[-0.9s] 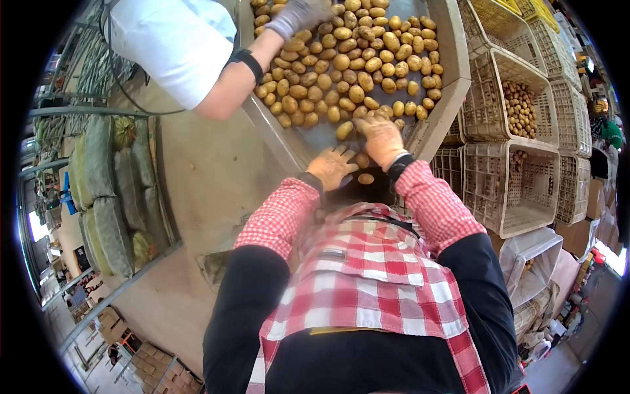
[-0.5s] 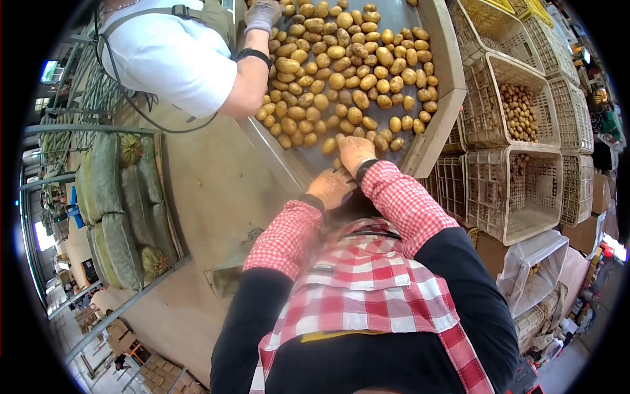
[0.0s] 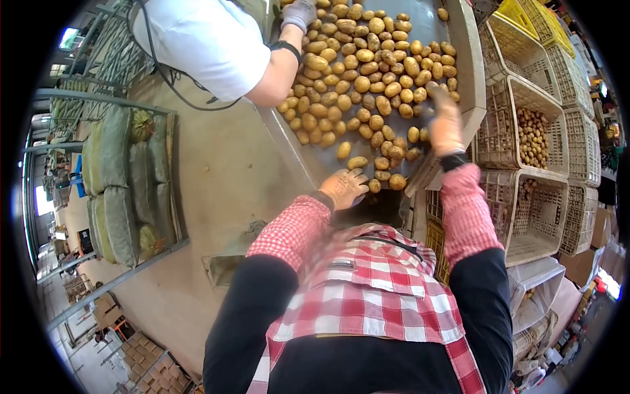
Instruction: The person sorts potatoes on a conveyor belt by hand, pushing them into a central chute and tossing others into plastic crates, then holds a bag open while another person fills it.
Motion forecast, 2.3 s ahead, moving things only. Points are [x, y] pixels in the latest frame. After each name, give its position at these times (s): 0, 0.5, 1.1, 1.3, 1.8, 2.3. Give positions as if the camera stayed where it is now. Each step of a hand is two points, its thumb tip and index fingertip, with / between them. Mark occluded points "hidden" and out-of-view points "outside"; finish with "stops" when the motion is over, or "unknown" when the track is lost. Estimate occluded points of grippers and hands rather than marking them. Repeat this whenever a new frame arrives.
bunch of yellow-brown potatoes: [386, 164] [383, 145] [350, 151] [368, 159] [375, 156] [374, 165]
left hand: [358, 196]/[365, 188] [359, 186]/[365, 178] [361, 183]/[360, 180] [358, 185]/[358, 182] [362, 194]/[367, 172] [361, 193]/[367, 173]
right hand: [422, 102]/[430, 82] [334, 130]/[321, 120] [338, 115]/[334, 104] [368, 138]/[358, 120] [393, 164]/[389, 146] [384, 175]/[380, 162]

